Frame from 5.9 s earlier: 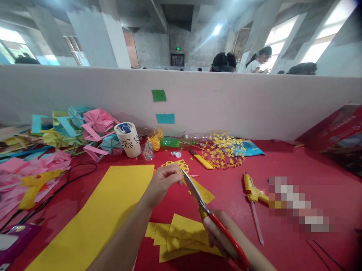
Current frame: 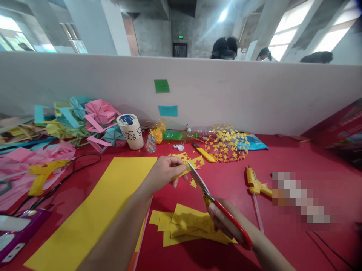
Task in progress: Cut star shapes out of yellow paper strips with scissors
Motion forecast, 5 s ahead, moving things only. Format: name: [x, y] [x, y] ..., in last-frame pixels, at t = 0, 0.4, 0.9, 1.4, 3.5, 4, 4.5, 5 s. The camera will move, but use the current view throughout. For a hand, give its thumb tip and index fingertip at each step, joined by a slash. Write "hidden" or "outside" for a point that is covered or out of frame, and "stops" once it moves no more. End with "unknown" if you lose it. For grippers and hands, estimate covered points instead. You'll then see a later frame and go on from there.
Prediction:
yellow paper strip with star cutouts: [188, 167] [188, 168] [186, 170] [191, 172] [187, 161] [183, 159] stops
left hand: [188, 166]/[186, 174] [187, 167]/[185, 174] [189, 167]/[187, 173] [192, 166]/[184, 175] [194, 164]/[196, 180] [188, 160]/[190, 170] stops

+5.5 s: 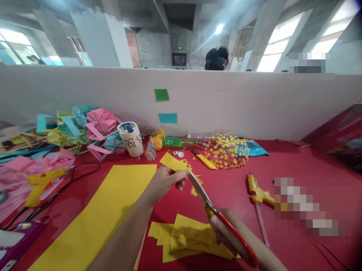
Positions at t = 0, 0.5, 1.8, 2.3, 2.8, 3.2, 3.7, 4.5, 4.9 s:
yellow paper strip with star cutouts: [178, 166] [176, 165] [182, 170] [181, 170] [186, 172] [184, 173] [184, 169] [185, 159] [187, 161]
left hand: [186, 172]/[185, 181] [184, 174]/[180, 186] [187, 172]/[184, 188] [185, 173]/[182, 187] [193, 171]/[192, 186] [190, 171]/[191, 186] [189, 171]/[190, 184] [188, 167]/[188, 176] [186, 170]/[185, 178]
right hand: [204, 218]/[213, 229] [203, 222]/[210, 234] [209, 217]/[213, 234] [208, 215]/[217, 236] [211, 213]/[214, 235] [209, 211]/[215, 235] [210, 211]/[214, 230] [204, 216]/[208, 228] [203, 222]/[211, 230]

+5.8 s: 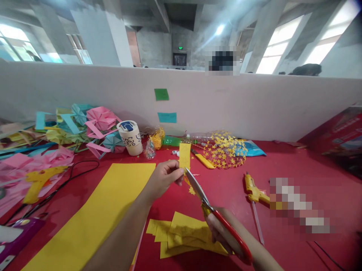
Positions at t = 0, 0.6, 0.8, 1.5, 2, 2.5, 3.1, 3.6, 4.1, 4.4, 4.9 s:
yellow paper strip with star cutouts: [185, 160] [187, 160] [187, 160] [186, 159] [185, 160] [184, 160] [189, 159] [193, 159] [197, 167] [196, 170] [196, 172]
right hand: [203, 213]/[207, 231] [201, 213]/[205, 230] [201, 214]/[207, 231] [204, 211]/[209, 230] [206, 210]/[209, 231] [203, 209]/[209, 229] [201, 214]/[205, 226] [199, 216]/[205, 224] unknown

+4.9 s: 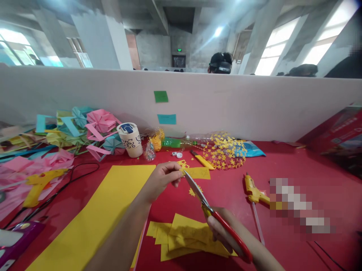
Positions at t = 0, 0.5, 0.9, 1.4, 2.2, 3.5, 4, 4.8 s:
yellow paper strip with star cutouts: [195, 173] [194, 175] [194, 176] [194, 180] [193, 177] [193, 164] [196, 175] [185, 168]
right hand: [205, 216]/[213, 228] [204, 217]/[212, 229] [201, 220]/[213, 229] [203, 217]/[215, 231] [201, 216]/[212, 230] [203, 214]/[208, 232] [200, 217]/[205, 229] [199, 221]/[207, 227]

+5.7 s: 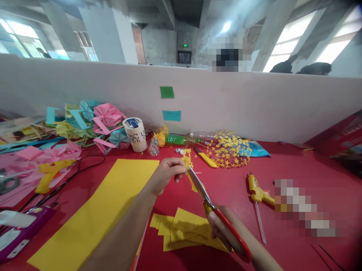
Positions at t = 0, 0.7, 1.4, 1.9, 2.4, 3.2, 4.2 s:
yellow paper strip with star cutouts: [190, 169] [189, 172] [187, 172] [190, 171] [191, 167] [201, 173] [199, 172]
right hand: [202, 218]/[210, 226] [202, 217]/[213, 225] [203, 213]/[214, 226] [203, 216]/[212, 225] [204, 216]/[214, 226] [209, 209]/[213, 224] [207, 207]/[214, 221]

